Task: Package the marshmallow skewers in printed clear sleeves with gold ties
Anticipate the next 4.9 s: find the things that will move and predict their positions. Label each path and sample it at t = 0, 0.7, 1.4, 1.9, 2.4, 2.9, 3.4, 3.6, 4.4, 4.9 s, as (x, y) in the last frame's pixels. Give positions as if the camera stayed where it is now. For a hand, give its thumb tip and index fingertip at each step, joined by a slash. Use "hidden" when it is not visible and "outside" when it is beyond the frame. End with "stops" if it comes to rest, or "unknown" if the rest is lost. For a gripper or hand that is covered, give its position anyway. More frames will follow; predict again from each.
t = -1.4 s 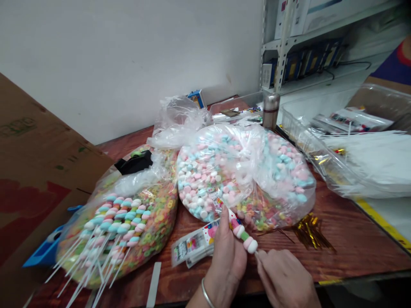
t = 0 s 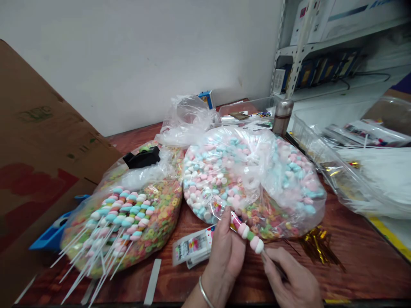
pink and white marshmallow skewer: (245, 232) (247, 227) (239, 225) (238, 224) (236, 227) (239, 226) (239, 223) (236, 226) (243, 226) (237, 227)
printed clear sleeve: (228, 215) (237, 216) (230, 216) (229, 214) (229, 217) (234, 219) (234, 217) (230, 219) (239, 219) (233, 220)
left hand: (230, 206)/(235, 208) (237, 213)/(248, 219) (231, 206)/(238, 206) (235, 208)/(235, 207) (219, 199)/(229, 207) (229, 206)/(238, 215) (234, 211)/(242, 212) (227, 205)/(231, 208) (239, 214)/(249, 223) (224, 203)/(228, 207)
right hand: (265, 260)/(260, 261) (263, 253)/(260, 257) (265, 259)/(259, 259) (262, 242)/(256, 258) (261, 259)/(261, 272) (257, 256)/(253, 261) (258, 248)/(257, 263) (258, 254)/(259, 269) (257, 241)/(254, 253) (261, 258)/(261, 269)

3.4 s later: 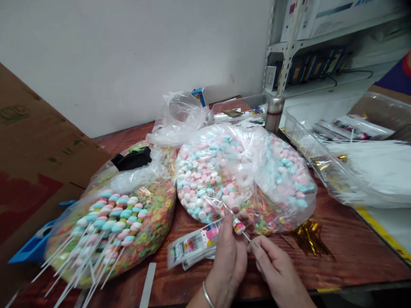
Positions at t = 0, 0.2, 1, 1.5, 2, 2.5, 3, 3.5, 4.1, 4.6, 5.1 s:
pink and white marshmallow skewer: (234, 222) (231, 224) (237, 224) (232, 225) (232, 224) (233, 224) (237, 235) (238, 245) (234, 265) (231, 234) (242, 229)
printed clear sleeve: (229, 216) (225, 218) (234, 217) (227, 219) (228, 219) (230, 220) (235, 229) (237, 240) (234, 263) (230, 232) (240, 224)
left hand: (228, 210)/(237, 211) (221, 204)/(226, 207) (234, 212)/(244, 220) (218, 202)/(222, 206) (222, 203)/(227, 208) (230, 205)/(232, 208) (242, 213)/(242, 219) (247, 225)/(245, 226) (236, 233)/(234, 232) (229, 221)/(234, 218) (248, 237)/(251, 224)
right hand: (253, 245)/(252, 260) (253, 251)/(255, 266) (252, 239)/(249, 250) (256, 255)/(257, 266) (253, 250)/(254, 265) (257, 242)/(249, 239) (253, 249)/(245, 250) (251, 260)/(244, 260) (263, 295)/(257, 300) unknown

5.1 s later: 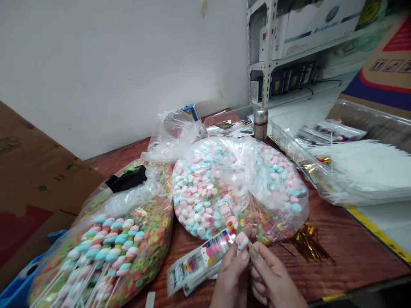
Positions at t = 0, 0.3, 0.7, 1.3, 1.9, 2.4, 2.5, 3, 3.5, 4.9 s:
pink and white marshmallow skewer: (241, 242) (240, 240) (239, 250) (237, 242) (262, 235) (264, 230) (264, 230) (260, 228) (254, 221) (257, 282)
printed clear sleeve: (239, 237) (238, 237) (237, 247) (238, 239) (264, 233) (267, 228) (266, 227) (262, 225) (255, 217) (256, 286)
gold twist tie: hidden hidden hidden (285, 243) (255, 248) (256, 247) (255, 247) (253, 242) (254, 241) (265, 243)
left hand: (247, 250)/(251, 236) (245, 246)/(250, 242) (258, 286)/(262, 273) (236, 251)/(237, 250) (247, 247)/(253, 247) (249, 251)/(254, 234) (250, 251)/(256, 236) (249, 242)/(252, 236) (254, 237)/(257, 237) (249, 266)/(272, 286)
right hand: (252, 248)/(246, 259) (250, 257)/(247, 258) (253, 285)/(243, 294) (292, 248)/(292, 253) (262, 255)/(261, 262) (261, 256)/(257, 262) (261, 256)/(257, 263) (263, 251)/(261, 260) (263, 242)/(259, 247) (269, 256)/(270, 268)

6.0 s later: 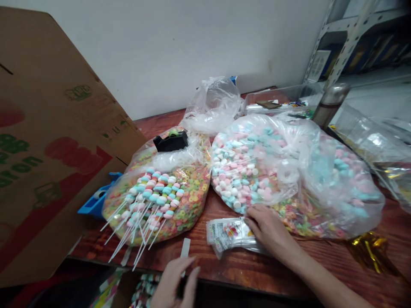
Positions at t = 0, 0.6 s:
printed clear sleeve: (232, 230) (283, 195)
left hand: (231, 276)/(218, 241) (294, 257)/(282, 229)
right hand: (246, 218)/(248, 225) (301, 210)/(293, 204)

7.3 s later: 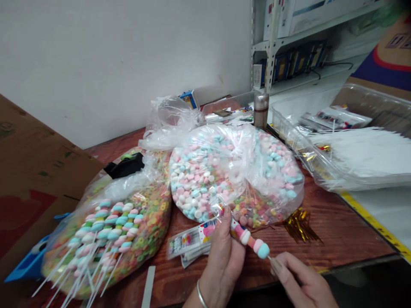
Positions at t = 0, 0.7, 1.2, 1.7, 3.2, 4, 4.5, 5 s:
pink and blue marshmallow skewer: (249, 240) (244, 231) (241, 229) (246, 218) (221, 214) (255, 214) stops
printed clear sleeve: (230, 222) (239, 226) (240, 228) (242, 214) (220, 211) (257, 211) (256, 210) (258, 208)
gold twist tie: hidden hidden hidden hidden (260, 229) (245, 228) (242, 227) (246, 227)
left hand: (230, 206)/(234, 209) (230, 204)/(228, 198) (243, 213)/(244, 211) (250, 222)/(259, 219) (226, 225)/(229, 231) (240, 231)/(244, 232) (242, 224)/(243, 225) (245, 229)/(248, 218)
right hand: (273, 264)/(276, 284) (265, 255)/(259, 253) (260, 250)/(256, 258) (258, 236)/(255, 242) (272, 227)/(270, 228) (251, 231)/(253, 242) (250, 231)/(252, 241) (254, 227)/(253, 233)

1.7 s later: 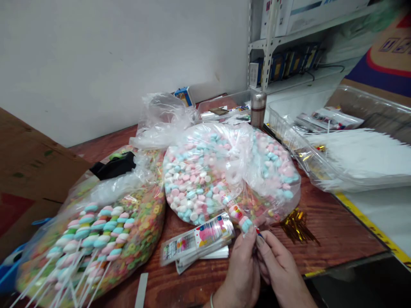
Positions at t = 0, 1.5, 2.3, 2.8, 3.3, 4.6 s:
pink and blue marshmallow skewer: (244, 222) (218, 218) (254, 217) (252, 215) (254, 215) (257, 232)
printed clear sleeve: (241, 218) (217, 215) (256, 215) (255, 213) (256, 211) (258, 226)
gold twist tie: hidden (257, 232) (243, 233) (241, 232) (244, 232) (252, 265)
left hand: (249, 227)/(258, 223) (224, 231)/(227, 236) (239, 236)/(243, 237) (241, 229)/(242, 229) (244, 234)/(246, 222) (241, 246)/(265, 231)
right hand: (257, 241)/(254, 247) (269, 230)/(268, 230) (249, 236)/(252, 247) (248, 236)/(251, 246) (253, 232)/(252, 238) (258, 252)/(265, 266)

